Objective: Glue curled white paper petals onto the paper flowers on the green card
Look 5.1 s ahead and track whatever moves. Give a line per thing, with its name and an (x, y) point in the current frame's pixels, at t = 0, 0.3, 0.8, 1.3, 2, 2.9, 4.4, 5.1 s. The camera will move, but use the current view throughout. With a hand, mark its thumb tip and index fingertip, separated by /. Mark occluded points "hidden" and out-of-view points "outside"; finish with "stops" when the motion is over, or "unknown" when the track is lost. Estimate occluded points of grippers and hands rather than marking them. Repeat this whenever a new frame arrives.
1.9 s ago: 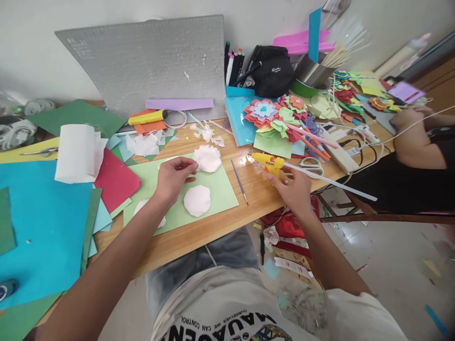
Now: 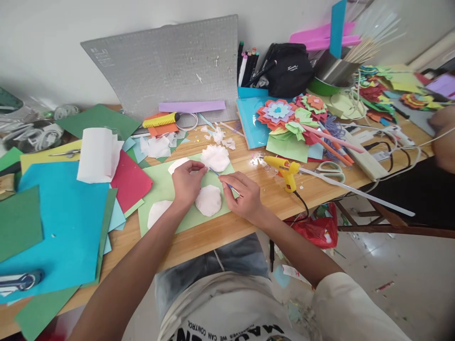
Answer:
thin blue paintbrush: (226, 184) (225, 183) (223, 182) (222, 181) (219, 180) (218, 184) (253, 183) (240, 192)
left hand: (206, 167)/(204, 167) (207, 168)/(205, 168) (207, 169)/(206, 168) (204, 168)/(204, 166) (203, 168)/(204, 167) (203, 168)/(204, 167) (206, 135)/(207, 137) (201, 136)/(204, 138)
right hand: (225, 186)/(216, 180) (225, 187)/(215, 180) (224, 187)/(214, 180) (224, 186)/(215, 180) (222, 186)/(212, 181) (223, 188)/(213, 182) (254, 188)/(242, 183) (255, 187)/(242, 181)

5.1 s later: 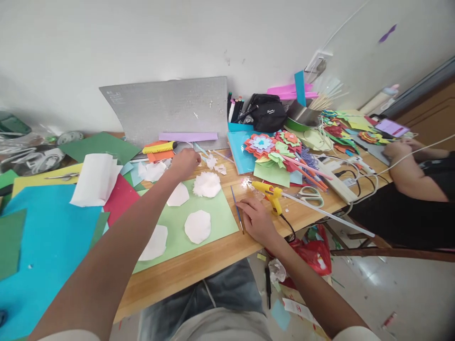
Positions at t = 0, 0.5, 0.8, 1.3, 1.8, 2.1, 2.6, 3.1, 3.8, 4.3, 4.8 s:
yellow hot glue gun: (270, 191) (270, 191) (270, 191) (270, 191) (270, 191) (269, 191) (242, 192) (218, 195) stops
small curled white paper petal: hidden (193, 170) (200, 184) (194, 186) (190, 185) (193, 187) (193, 188) (193, 188) (197, 189) stops
left hand: (197, 163)/(200, 164) (196, 173)/(193, 168) (199, 183)/(197, 174) (194, 187)/(193, 192) (189, 186)/(188, 189) (193, 189)/(191, 190) (192, 190)/(192, 192) (192, 188)/(191, 192) (195, 191)/(196, 193) stops
right hand: (246, 211)/(234, 206) (237, 202)/(229, 196) (198, 185)/(200, 182) (192, 183)/(193, 187) (285, 226)/(289, 223) (264, 200)/(271, 195) (239, 200)/(238, 201) (217, 201)/(219, 202) stops

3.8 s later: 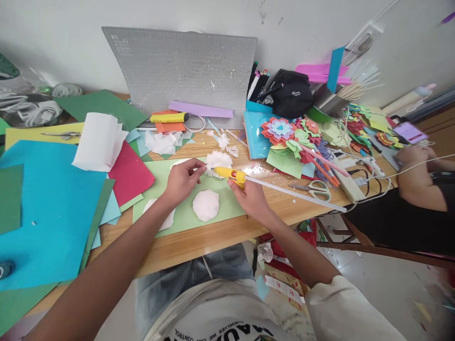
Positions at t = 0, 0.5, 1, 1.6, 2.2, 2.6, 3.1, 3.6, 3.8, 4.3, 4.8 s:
yellow hot glue gun: (232, 174) (231, 176) (231, 177) (230, 176) (230, 177) (279, 173) (277, 181) stops
thin blue paintbrush: (255, 198) (255, 198) (255, 198) (255, 198) (255, 198) (255, 198) (255, 198) (255, 198) (258, 187) (283, 195) (290, 167)
right hand: (230, 181)/(230, 181) (230, 183)/(230, 182) (229, 183)/(231, 183) (229, 183)/(232, 181) (230, 183)/(232, 182) (272, 179)/(269, 176) (268, 191)/(274, 186) (245, 199)/(248, 198) (245, 190)/(246, 191) (250, 196)/(244, 192) (245, 175)/(240, 170)

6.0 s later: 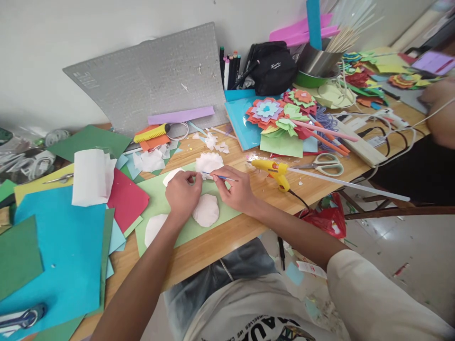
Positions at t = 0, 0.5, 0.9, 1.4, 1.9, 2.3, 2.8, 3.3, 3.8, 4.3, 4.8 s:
thin blue paintbrush: (221, 177) (219, 179) (219, 179) (219, 180) (219, 179) (220, 178) (225, 180) (227, 179) (250, 195) (249, 209) (249, 209)
left hand: (199, 175)/(198, 178) (198, 175)/(198, 178) (198, 176)/(198, 179) (198, 176)/(199, 179) (197, 176)/(197, 175) (200, 177)/(201, 175) (198, 177)/(199, 174) (191, 174)/(192, 172) (192, 155)/(194, 160) (187, 135)/(192, 133) (192, 132)/(194, 134)
right hand: (217, 178)/(210, 179) (215, 180)/(209, 181) (215, 182)/(208, 182) (215, 181)/(208, 182) (216, 180)/(209, 182) (216, 179)/(209, 179) (220, 180)/(213, 181) (220, 179)/(213, 179) (253, 199)/(241, 193) (254, 198)/(241, 193) (256, 196)/(243, 192)

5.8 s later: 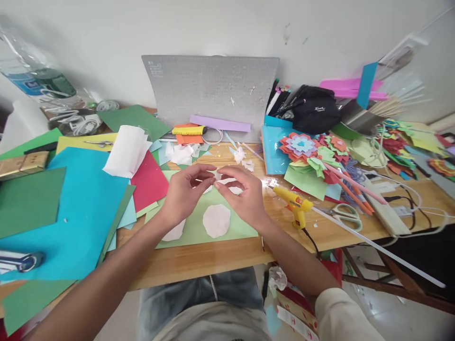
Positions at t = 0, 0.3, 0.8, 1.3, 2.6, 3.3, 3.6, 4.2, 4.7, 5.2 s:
yellow hot glue gun: (296, 202) (296, 202) (296, 202) (296, 202) (296, 202) (296, 202) (296, 201) (267, 210) (244, 207) (242, 207)
small curled white paper petal: (217, 175) (218, 176) (220, 180) (220, 180) (229, 173) (222, 180) (220, 182) stops
left hand: (216, 179)/(216, 170) (218, 180)/(217, 170) (218, 181)/(216, 182) (221, 182)/(219, 183) (230, 177)/(226, 176) (221, 182)/(219, 185) (220, 184)/(219, 187) stops
right hand: (217, 184)/(217, 173) (222, 179)/(216, 178) (222, 180)/(219, 177) (223, 179)/(221, 182) (231, 175)/(227, 178) (311, 244)/(318, 235) (287, 216)/(296, 211) (267, 218)/(266, 212) (245, 216)/(243, 209) (244, 215)/(243, 210)

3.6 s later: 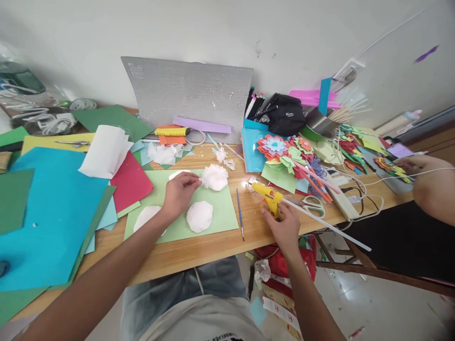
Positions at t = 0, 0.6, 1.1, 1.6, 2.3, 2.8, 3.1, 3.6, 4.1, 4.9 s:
yellow hot glue gun: (269, 195) (242, 203) (221, 203) (221, 203) (221, 202) (222, 203) (220, 203) (221, 200) (277, 193) (273, 193)
right hand: (263, 208)/(271, 204) (243, 210)/(243, 205) (225, 210)/(223, 205) (225, 210)/(224, 206) (225, 210)/(225, 206) (225, 210)/(226, 205) (225, 211)/(223, 206) (223, 207)/(224, 207) (271, 195)/(270, 191) (292, 216)/(293, 214)

